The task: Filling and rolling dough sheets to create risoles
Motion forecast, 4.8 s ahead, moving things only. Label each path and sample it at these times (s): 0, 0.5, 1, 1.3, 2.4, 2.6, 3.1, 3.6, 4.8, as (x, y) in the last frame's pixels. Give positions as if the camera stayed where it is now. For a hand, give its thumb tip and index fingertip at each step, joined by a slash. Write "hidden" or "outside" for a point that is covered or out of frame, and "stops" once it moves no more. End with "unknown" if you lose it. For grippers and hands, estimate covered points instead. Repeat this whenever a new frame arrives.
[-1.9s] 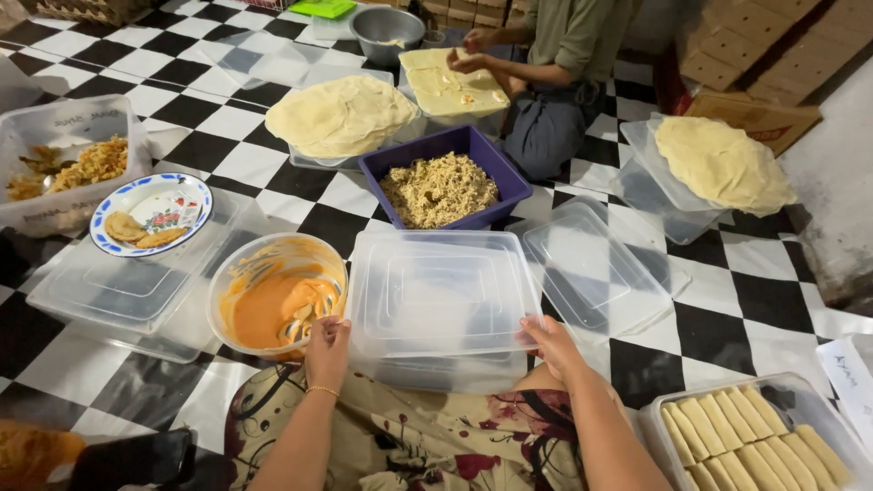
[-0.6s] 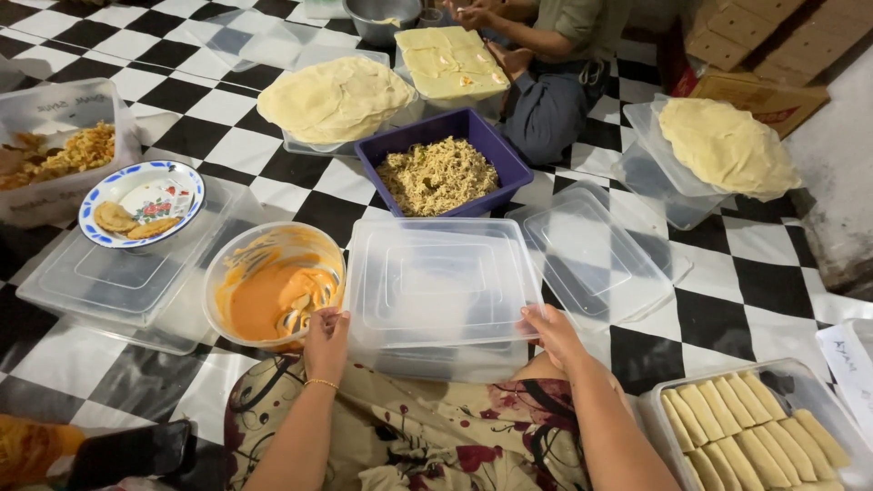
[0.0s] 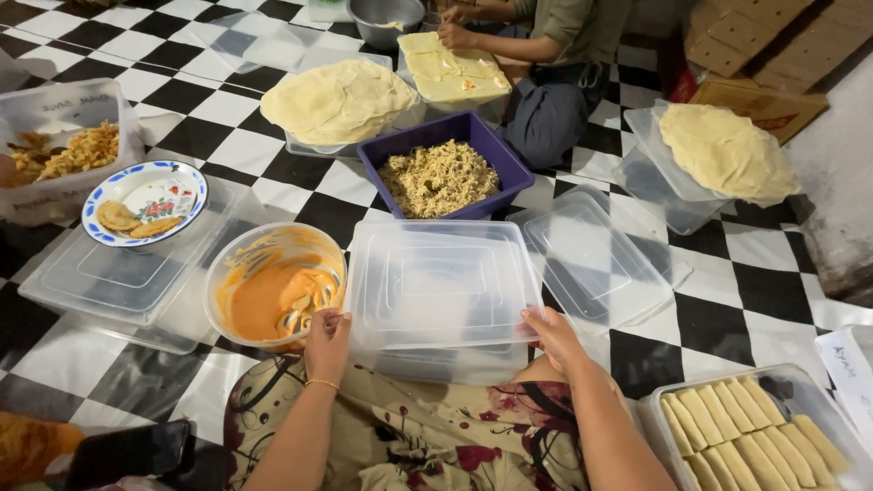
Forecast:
clear rectangular plastic lid: (442, 284) (443, 283) (443, 284) (442, 283) (469, 237) (454, 265) (442, 292) (531, 220) (593, 259)
left hand: (349, 315)/(339, 314) (350, 316)/(341, 315) (349, 316)/(341, 316) (349, 318)/(342, 316) (333, 308)/(340, 313) (329, 308)/(348, 312) (342, 314)/(356, 320) (336, 313)/(351, 312) (335, 311)/(349, 315)
right hand: (524, 312)/(527, 314) (523, 312)/(527, 313) (524, 311)/(527, 313) (524, 311)/(527, 313) (578, 292)/(565, 296) (568, 292)/(551, 299) (546, 303)/(531, 313) (608, 297)/(592, 301) (615, 305)/(612, 311)

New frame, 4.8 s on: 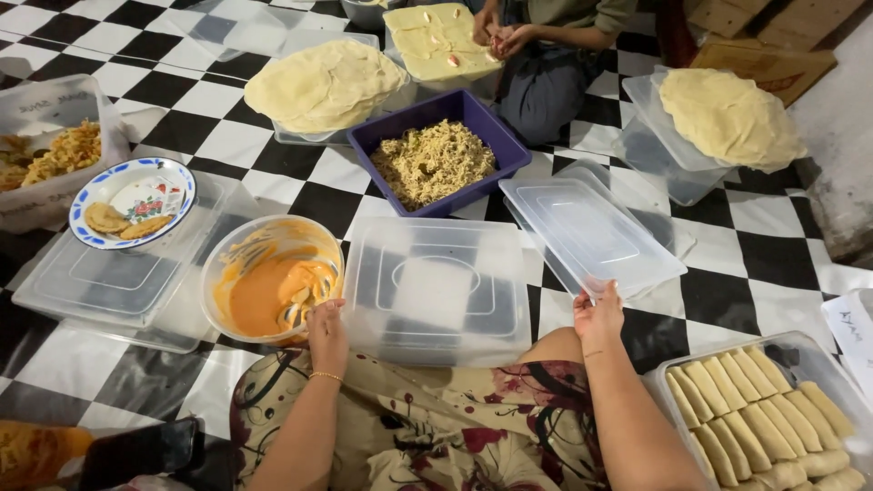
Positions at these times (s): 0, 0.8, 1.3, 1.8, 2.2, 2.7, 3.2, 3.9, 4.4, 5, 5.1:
left hand: (331, 302)/(346, 304) (360, 307)/(356, 314) stops
right hand: (616, 280)/(612, 286) (611, 270)/(600, 287) (603, 267)/(589, 282) (610, 274)/(616, 296) (568, 277)/(613, 262) (531, 282)/(566, 256) (526, 286)/(553, 264) (523, 287)/(544, 273) (521, 290)/(534, 285) stops

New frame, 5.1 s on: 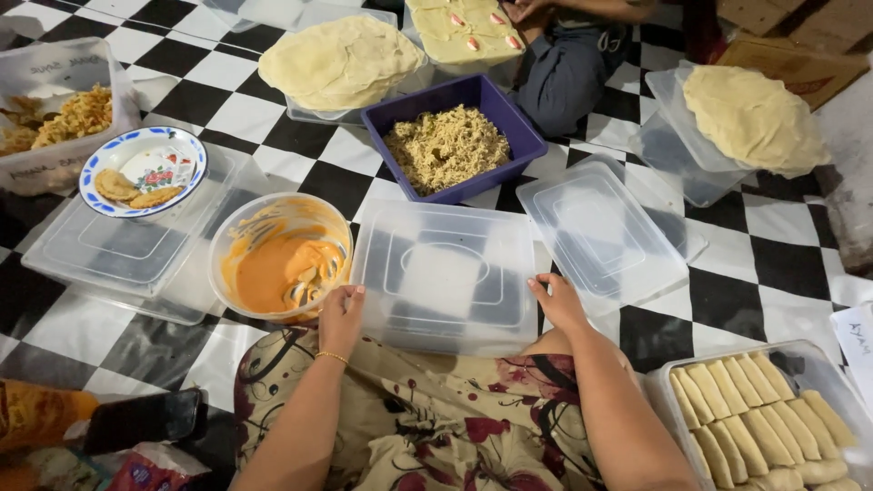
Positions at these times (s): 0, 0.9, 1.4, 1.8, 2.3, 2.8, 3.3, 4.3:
plastic tray lid covered with six dough sheets: (464, 29) (464, 29) (464, 29) (493, 94) (489, 123) (468, 263) (454, 291) (407, 257)
metal sauce spoon: (299, 295) (299, 295) (299, 295) (299, 295) (299, 295) (299, 295) (304, 299) (313, 308)
left hand: (360, 289)/(358, 299) (444, 198)/(437, 195) (499, 157)/(494, 168) (480, 126)/(484, 143) (469, 167)/(463, 156) (376, 288)/(390, 272) (356, 272)/(348, 287) (209, 275)/(208, 285)
right hand: (529, 281)/(538, 281) (606, 225)/(578, 226) (615, 222)/(585, 218) (616, 224)/(585, 220) (613, 223)/(582, 220) (632, 239)/(577, 236) (561, 261)/(560, 297) (319, 304)/(335, 305)

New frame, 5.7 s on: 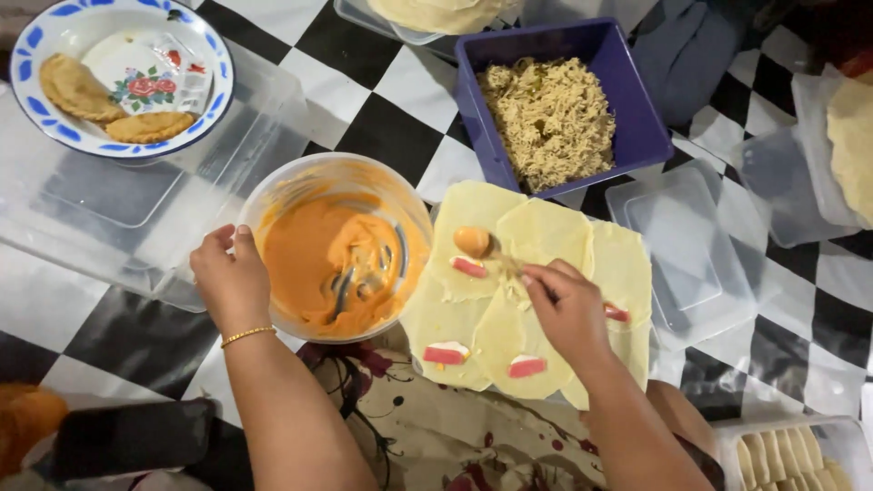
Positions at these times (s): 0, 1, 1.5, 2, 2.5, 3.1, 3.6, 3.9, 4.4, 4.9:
metal sauce spoon: (491, 252) (342, 284) (356, 302) (578, 279) (384, 261) (339, 287) (504, 295) (635, 321) (718, 332) (665, 330)
left hand: (244, 232)/(233, 233) (239, 226)/(230, 223) (252, 227)/(239, 223) (242, 222)/(219, 215) (228, 214)/(203, 210) (209, 212)/(189, 208) (211, 225)/(201, 218) (219, 216)/(226, 229) (221, 223)/(212, 214) (217, 223)/(209, 216)
right hand: (524, 281)/(518, 272) (365, 294)/(369, 300) (406, 310)/(402, 307) (614, 312)/(612, 301) (429, 273)/(422, 278) (363, 308)/(362, 313) (549, 327)/(537, 318) (667, 358)/(664, 349) (745, 380)/(736, 365) (687, 370)/(687, 357)

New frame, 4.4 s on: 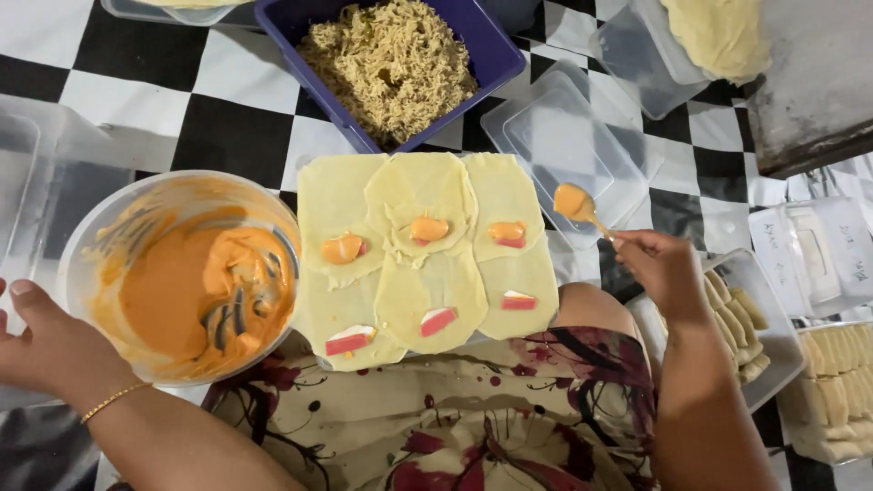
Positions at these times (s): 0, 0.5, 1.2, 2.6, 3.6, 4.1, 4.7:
metal sauce spoon: (588, 214) (549, 229) (270, 259) (358, 319) (204, 321) (277, 292) (484, 266)
left hand: (20, 290)/(2, 284) (11, 292)/outside outside outside outside outside outside
right hand: (620, 248)/(612, 237) (577, 257)/(574, 246) (341, 268)/(317, 260) (430, 335)/(405, 316) (223, 322)/(227, 316) (338, 294)/(326, 291) (531, 294)/(515, 281)

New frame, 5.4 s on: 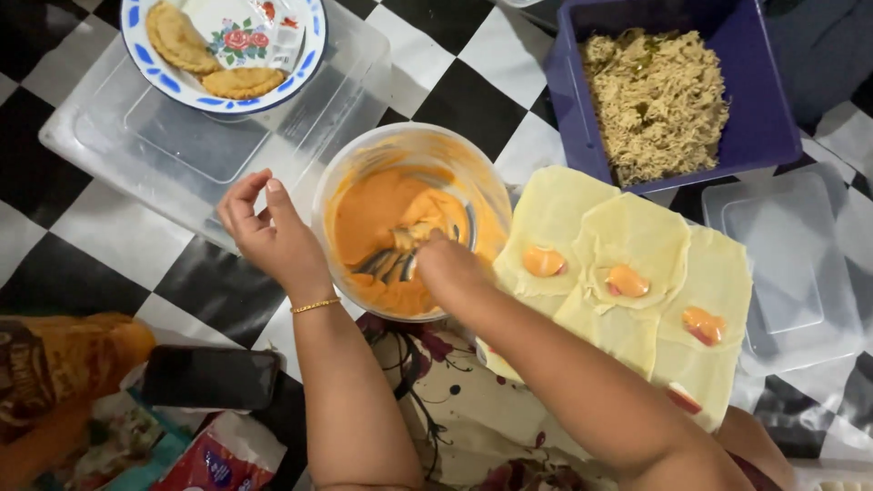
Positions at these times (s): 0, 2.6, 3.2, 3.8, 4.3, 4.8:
metal sauce spoon: (406, 241) (731, 355) (700, 297) (407, 287) (401, 302) (670, 284)
left hand: (272, 180)/(268, 174) (284, 178)/(285, 192) (301, 184)/(293, 176) (286, 176)/(281, 170) (285, 179)/(279, 172) (299, 181)/(298, 175)
right hand: (433, 256)/(430, 259) (761, 416)/(764, 398) (726, 356)/(723, 337) (447, 280)/(442, 285) (452, 310)/(447, 306) (694, 326)/(694, 316)

